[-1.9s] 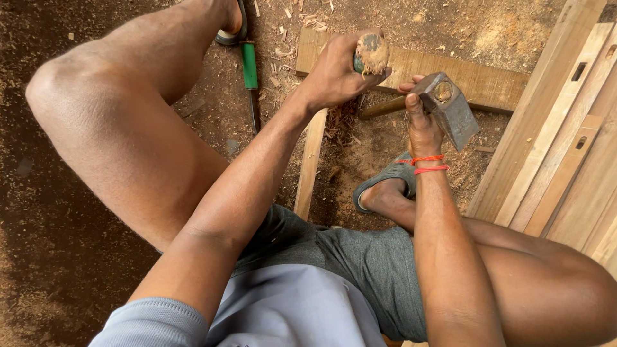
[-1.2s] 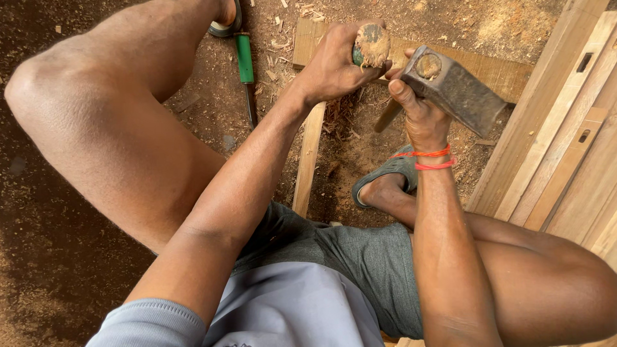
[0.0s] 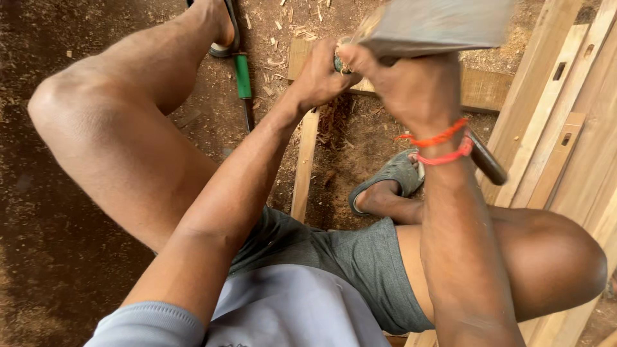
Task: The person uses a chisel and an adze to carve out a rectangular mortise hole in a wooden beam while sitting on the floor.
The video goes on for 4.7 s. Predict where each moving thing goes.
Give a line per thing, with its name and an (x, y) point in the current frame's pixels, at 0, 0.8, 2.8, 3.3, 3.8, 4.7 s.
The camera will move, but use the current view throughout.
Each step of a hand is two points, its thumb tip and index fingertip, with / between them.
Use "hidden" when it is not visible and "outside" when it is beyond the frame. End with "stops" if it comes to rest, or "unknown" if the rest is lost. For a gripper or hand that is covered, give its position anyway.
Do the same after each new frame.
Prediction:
steel adze with wooden handle: (434, 34) (347, 104) (442, 103) (470, 113) (398, 113) (365, 112)
wide chisel with dark green handle: (342, 60) hidden (357, 61) (357, 74) (358, 87) (332, 97)
left hand: (357, 69)/(353, 48) (336, 98)/(343, 67) (381, 72)/(373, 31) unknown
right hand: (354, 60)/(372, 60) (305, 103)/(325, 76) (411, 95)/(417, 75) (381, 105)/(398, 95) (343, 109)/(361, 85) (322, 106)/(341, 79)

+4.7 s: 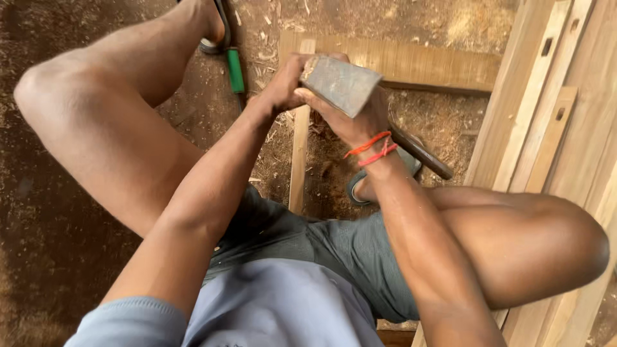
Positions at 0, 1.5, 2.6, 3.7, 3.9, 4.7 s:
steel adze with wooden handle: (345, 89) (427, 78) (443, 78) (435, 78) (421, 74) (407, 20)
wide chisel with dark green handle: (308, 70) (264, 33) (248, 23) stops
narrow chisel with bright green handle: (236, 79) (236, 79) (261, 9) outside outside hidden
left hand: (329, 76)/(329, 60) (281, 1)/outside (269, 26)/(254, 27) (319, 10)/(312, 23) (322, 15)/(314, 28) (328, 71)/(330, 71)
right hand: (303, 84)/(320, 57) (390, 68)/(397, 53) (414, 61)/(415, 54) (401, 66)/(406, 55) (386, 66)/(392, 52) (319, 42)/(351, 8)

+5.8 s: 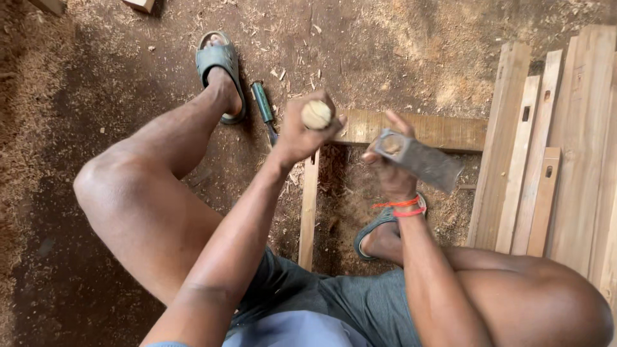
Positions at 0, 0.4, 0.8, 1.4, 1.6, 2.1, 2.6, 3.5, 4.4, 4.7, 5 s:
steel adze with wooden handle: (413, 159) (407, 149) (396, 143) (392, 99) (354, 112) (345, 145) (417, 148) (429, 147) (436, 145) (413, 139) (387, 129)
narrow chisel with bright green handle: (316, 118) (302, 119) (303, 120) (311, 128) (313, 131) (318, 136) (324, 112) (343, 178) (350, 125) hidden hidden
left hand: (340, 117)/(329, 120) (322, 105)/(313, 113) (326, 112)/(315, 118) (345, 122)/(346, 111) (347, 129)/(340, 105) (339, 148)/(336, 127) (334, 116)/(332, 99) (343, 206)/(361, 195) (353, 141)/(365, 123) (343, 128)/(344, 109) (352, 135)/(352, 115)
right hand: (364, 155)/(384, 116) (377, 144)/(381, 131) (359, 141)/(363, 133) (319, 125)/(344, 115) (315, 134)/(338, 124) (316, 152)/(335, 140) (386, 142)/(392, 124) (403, 139)/(405, 126) (376, 147)/(386, 133) (353, 142)/(367, 114) (344, 137)/(357, 120)

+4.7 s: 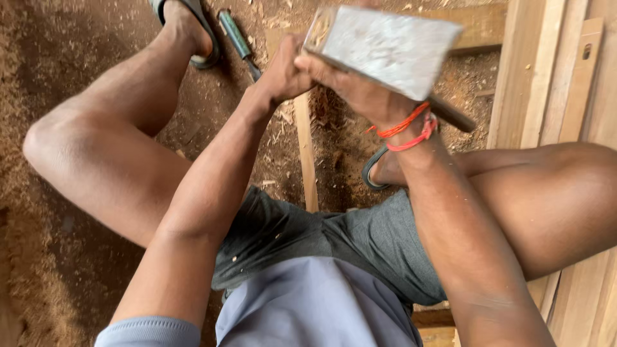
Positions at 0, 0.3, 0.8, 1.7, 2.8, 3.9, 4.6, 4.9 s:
steel adze with wooden handle: (381, 52) (354, 49) (348, 64) (398, 61) (392, 73) (360, 52) (353, 49) (313, 47)
narrow chisel with bright green handle: hidden hidden hidden (301, 61) (274, 41) (285, 54) (280, 53) hidden
left hand: (319, 64)/(315, 42) (327, 69)/(324, 46) (322, 77)/(316, 56) (322, 63)/(318, 59) (298, 37)/(288, 33) (313, 64)/(298, 38) (317, 63)/(303, 39) (311, 64)/(302, 38)
right hand: (307, 73)/(320, 34) (304, 71)/(316, 47) (297, 82)/(309, 48) (359, 60)/(366, 39) (349, 75)/(361, 50) (290, 81)/(305, 41) (271, 78)/(284, 38) (275, 72)/(283, 45)

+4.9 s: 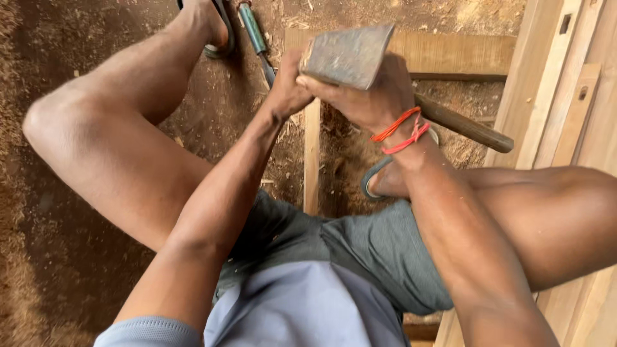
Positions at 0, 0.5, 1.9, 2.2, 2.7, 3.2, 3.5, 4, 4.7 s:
steel adze with wooden handle: (352, 60) (398, 48) (382, 56) (362, 56) (392, 76) (363, 62) (336, 68) (387, 67) (332, 79)
left hand: (334, 70)/(329, 42) (334, 60)/(328, 47) (326, 60)/(319, 34) (317, 64)/(309, 43) (307, 50)/(298, 33) (313, 60)/(308, 34) (323, 80)/(315, 46) (325, 66)/(317, 35) (323, 75)/(325, 61)
right hand: (308, 81)/(320, 53) (320, 68)/(320, 48) (326, 75)/(346, 43) (320, 72)/(338, 47) (323, 85)/(332, 45) (321, 81)/(340, 53) (309, 84)/(331, 52) (328, 80)/(346, 44) (310, 94)/(329, 62)

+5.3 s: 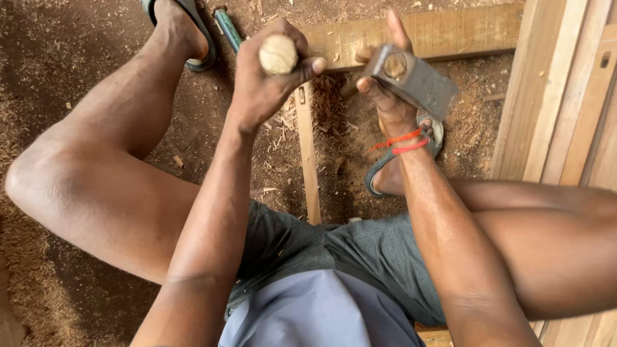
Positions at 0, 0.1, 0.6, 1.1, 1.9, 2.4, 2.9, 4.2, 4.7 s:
steel adze with wooden handle: (410, 81) (407, 85) (415, 72) (401, 68) (387, 51) (327, 89) (391, 85) (409, 81) (402, 88)
wide chisel with dark green handle: (231, 35) (231, 35) (231, 35) (231, 35) (231, 35) (231, 35) (231, 35) (234, 47) (273, 31)
narrow chisel with bright green handle: (280, 58) (264, 52) (255, 36) (272, 52) (276, 77) (257, 65) (238, 51) (246, 121) (246, 121)
left hand: (318, 66)/(302, 61) (308, 49)/(290, 46) (289, 24)/(274, 21) (303, 29)/(278, 18) (308, 61)/(289, 66) (331, 99)/(324, 82) (262, 34)/(252, 37) (238, 28)/(225, 21) (287, 24)/(275, 3)
right hand: (357, 82)/(395, 19) (361, 82)/(386, 34) (374, 72)/(384, 48) (357, 78)/(364, 54) (326, 80)/(342, 23) (292, 109)/(302, 60) (346, 90)/(361, 49) (359, 80)/(365, 58) (352, 82)/(368, 54)

